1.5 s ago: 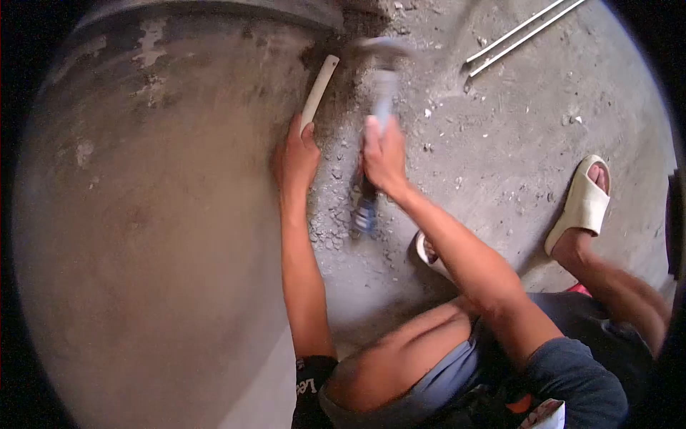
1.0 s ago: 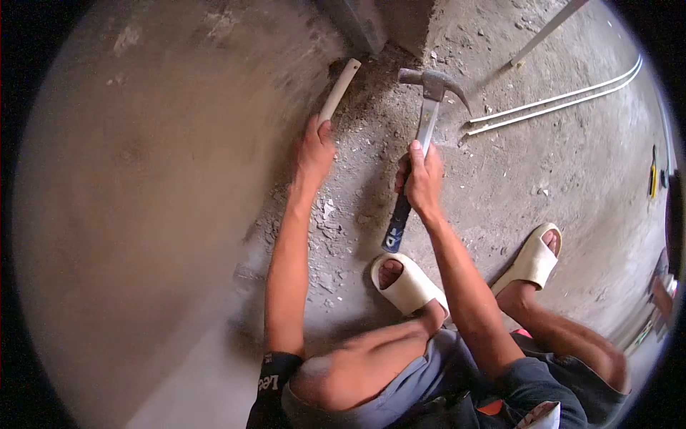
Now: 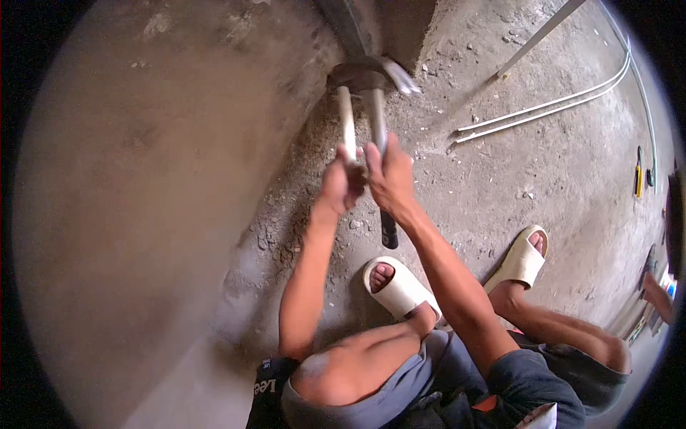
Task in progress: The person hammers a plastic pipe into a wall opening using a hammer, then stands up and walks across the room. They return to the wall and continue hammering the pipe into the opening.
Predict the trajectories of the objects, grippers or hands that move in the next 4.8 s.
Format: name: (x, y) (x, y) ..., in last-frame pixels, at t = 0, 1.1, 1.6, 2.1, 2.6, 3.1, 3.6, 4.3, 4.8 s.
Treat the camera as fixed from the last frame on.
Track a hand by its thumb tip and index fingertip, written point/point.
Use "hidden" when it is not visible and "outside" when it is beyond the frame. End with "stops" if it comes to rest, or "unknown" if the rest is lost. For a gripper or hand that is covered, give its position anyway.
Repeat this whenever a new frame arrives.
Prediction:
claw hammer with black grip: (379, 137) (396, 139) (421, 162) (421, 156) (427, 158) (373, 157) (356, 157) (388, 132) (418, 168)
short white plastic pipe: (347, 129) (336, 101) (340, 116) (357, 111) (343, 138) (281, 156) (265, 161) (261, 177) (349, 113)
left hand: (337, 142)/(355, 153) (324, 127)/(318, 119) (331, 146)/(322, 140) (344, 138)/(334, 130) (328, 169)/(319, 162) (269, 198)/(270, 191) (255, 207)/(256, 197) (255, 217)/(255, 207) (334, 138)/(329, 128)
right hand: (370, 145)/(379, 146) (376, 143)/(374, 151) (415, 158)/(413, 168) (411, 157)/(411, 166) (421, 159)/(416, 165) (363, 147)/(369, 155) (348, 153)/(355, 160) (363, 139)/(366, 144) (409, 163)/(409, 172)

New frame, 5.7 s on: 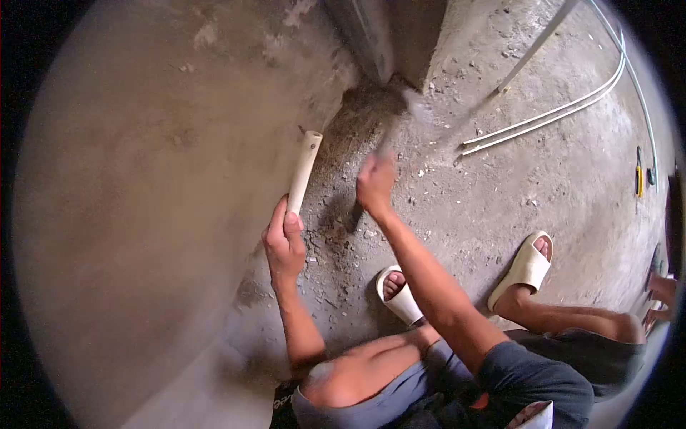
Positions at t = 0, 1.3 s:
claw hammer with black grip: (383, 152) (395, 163)
short white plastic pipe: (301, 177) (354, 126)
left hand: (291, 211)/(290, 195) (343, 150)/(339, 140)
right hand: (368, 154)/(373, 162) (394, 158)/(397, 163)

